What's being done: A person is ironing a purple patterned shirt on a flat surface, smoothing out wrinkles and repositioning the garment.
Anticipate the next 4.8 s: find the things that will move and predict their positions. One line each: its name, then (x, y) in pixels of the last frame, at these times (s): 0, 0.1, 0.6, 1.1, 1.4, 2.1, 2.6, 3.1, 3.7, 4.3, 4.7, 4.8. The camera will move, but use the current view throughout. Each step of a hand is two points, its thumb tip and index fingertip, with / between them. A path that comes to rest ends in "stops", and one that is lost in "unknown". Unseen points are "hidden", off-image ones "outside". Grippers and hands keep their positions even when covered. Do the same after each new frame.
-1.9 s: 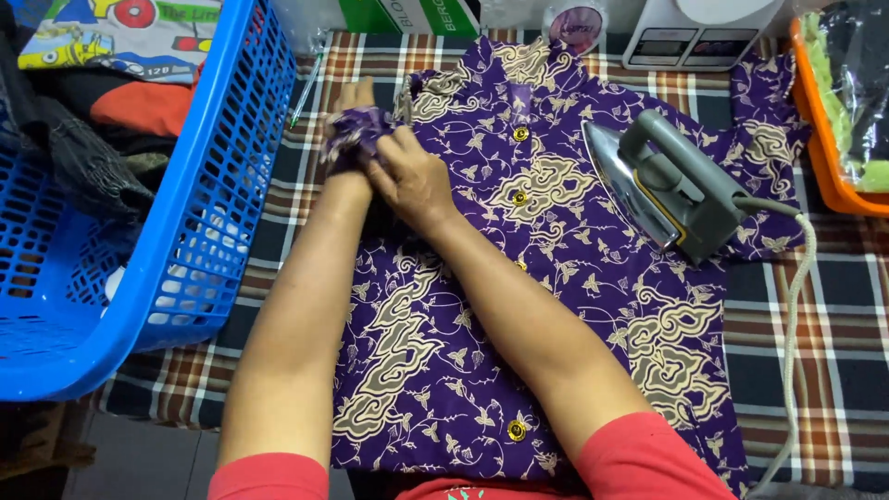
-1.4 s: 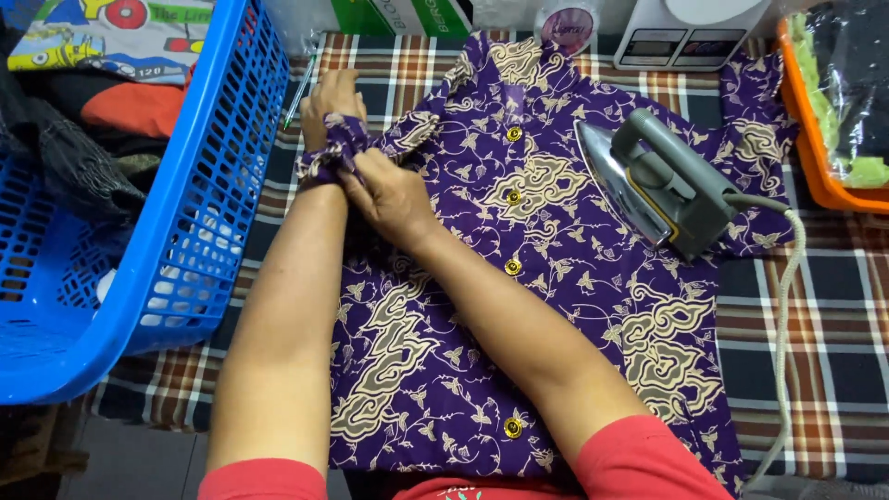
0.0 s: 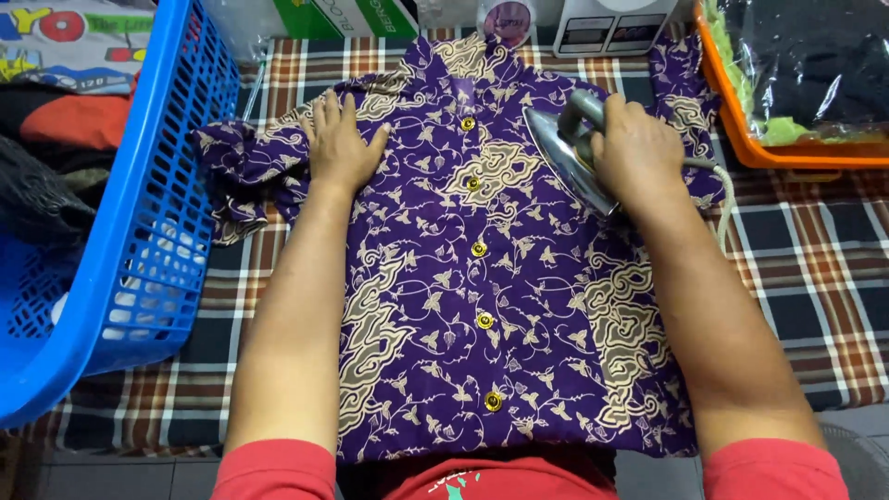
gray clothes iron: (586, 156) (584, 154) (568, 144) (589, 256) (592, 349) (570, 185) (533, 123) (540, 128) (568, 126) (586, 127) stops
left hand: (388, 123)/(347, 92) (386, 125)/(351, 96) (380, 195)/(346, 160) (380, 196)/(353, 168) (380, 198)/(354, 169) (387, 185)/(356, 156) (389, 188)/(361, 159) stops
right hand: (597, 133)/(611, 119) (597, 125)/(599, 111) (575, 120)/(590, 97) (610, 254)/(611, 239) (607, 361)/(610, 336) (579, 156)/(586, 129) (531, 96)/(542, 72) (556, 104)/(557, 80) (591, 104)/(598, 70) (613, 113)/(619, 78) (612, 104)/(617, 83) (628, 103)/(622, 85)

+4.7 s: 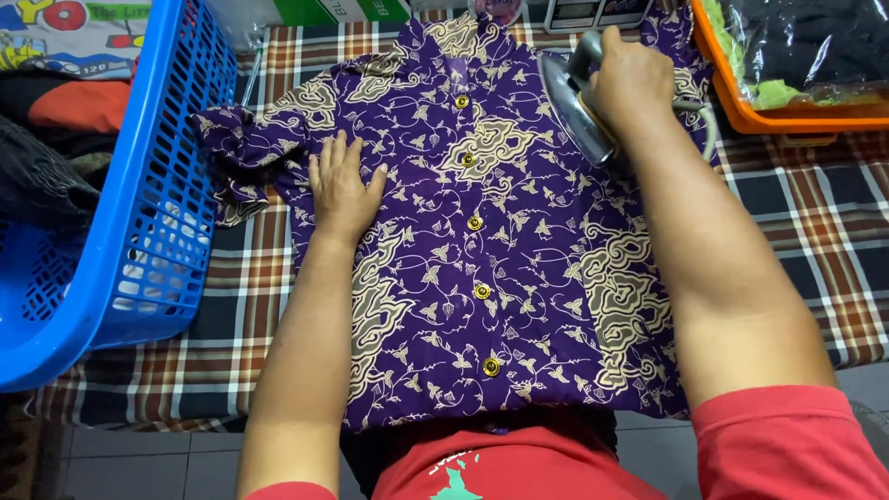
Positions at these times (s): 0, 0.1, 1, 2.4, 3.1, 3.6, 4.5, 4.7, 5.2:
right hand: (605, 73)/(609, 52) (620, 71)/(614, 54) (589, 76)/(603, 56) (607, 68)/(616, 57) (597, 75)/(613, 56) (600, 78)/(614, 63) (589, 83)/(606, 63) (591, 84)/(607, 73) (591, 81)/(607, 73)

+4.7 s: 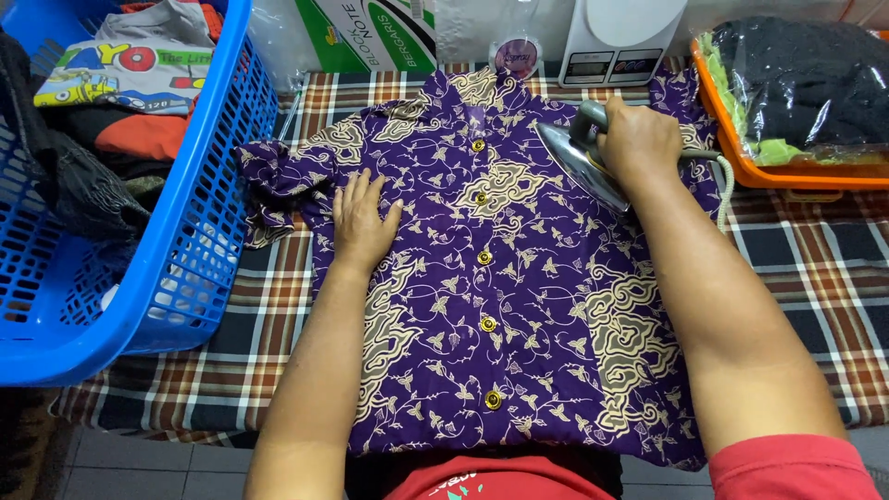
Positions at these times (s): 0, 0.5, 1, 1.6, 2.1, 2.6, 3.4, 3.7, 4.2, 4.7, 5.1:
gray clothes iron: (593, 156) (592, 155) (592, 155) (592, 155) (593, 154) (589, 157) (574, 155) (571, 155) (567, 167) stops
left hand: (402, 206)/(384, 181) (397, 210)/(383, 186) (398, 209)/(383, 185) (398, 208)/(382, 184) (396, 206)/(384, 176) (395, 208)/(382, 179) (392, 205)/(362, 178) stops
right hand: (599, 134)/(614, 124) (598, 131)/(614, 125) (601, 130)/(615, 123) (604, 129)/(615, 124) (601, 132)/(612, 112) (599, 133)/(608, 120) (575, 132)/(586, 124) (574, 130)/(588, 122) (572, 142)/(589, 131) (567, 150)/(589, 133) (567, 150)/(587, 134)

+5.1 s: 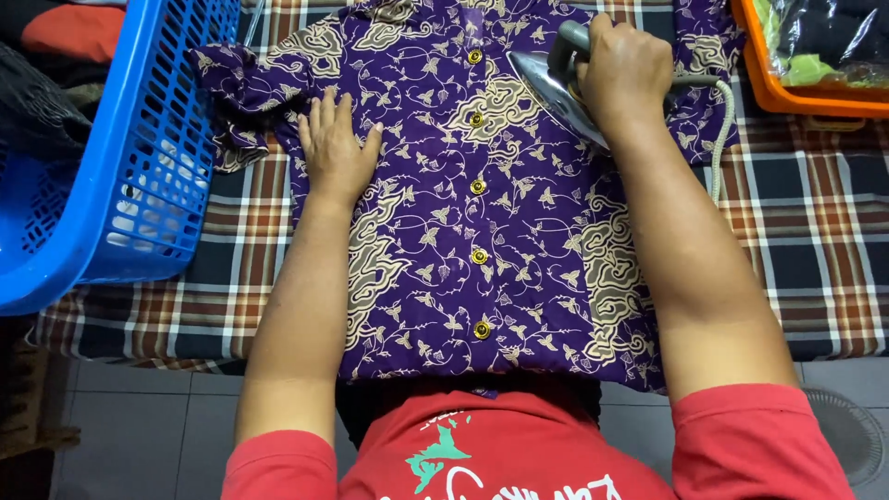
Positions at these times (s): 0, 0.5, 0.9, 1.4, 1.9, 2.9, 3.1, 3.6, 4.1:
gray clothes iron: (572, 86) (571, 89) (567, 101) (571, 104) (572, 103) (582, 152) (583, 159) (576, 186) (582, 230)
right hand: (577, 63)/(602, 43) (577, 63)/(601, 45) (582, 72)/(598, 59) (585, 81)/(602, 65) (585, 82)/(604, 63) (598, 128)/(601, 121) (597, 140)/(610, 128) (593, 173)/(606, 159) (602, 221)/(616, 213)

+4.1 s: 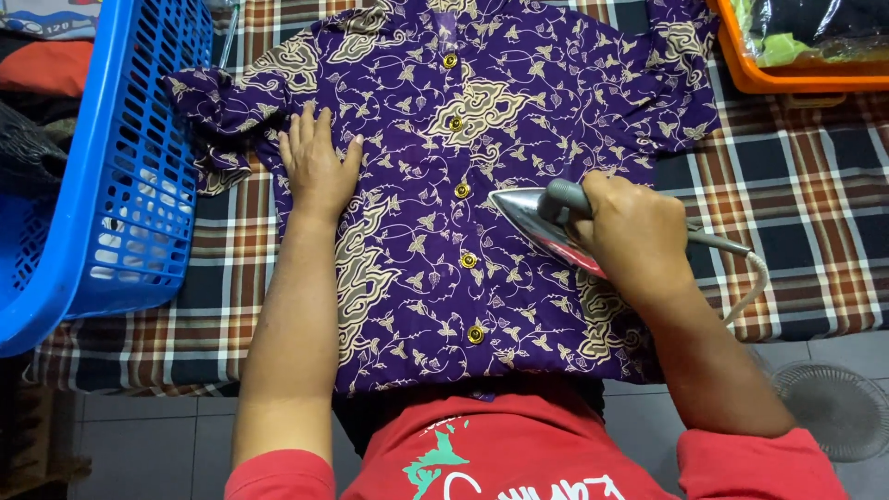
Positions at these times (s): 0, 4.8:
gray clothes iron: (567, 228) (570, 258)
right hand: (586, 218)/(599, 209) (572, 249)/(600, 241)

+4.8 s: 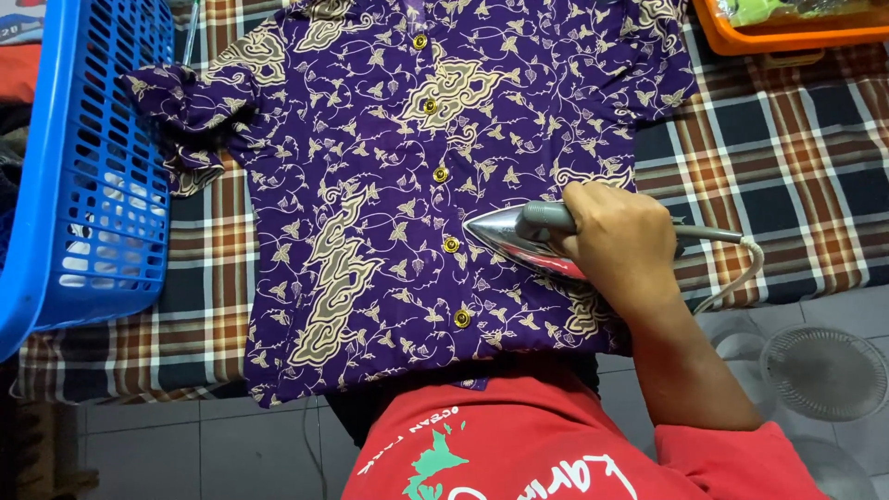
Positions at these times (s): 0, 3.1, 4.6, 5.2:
gray clothes iron: (553, 239) (530, 97) (365, 28) (360, 25)
right hand: (554, 229)/(581, 219) (533, 64)/(538, 54) outside outside

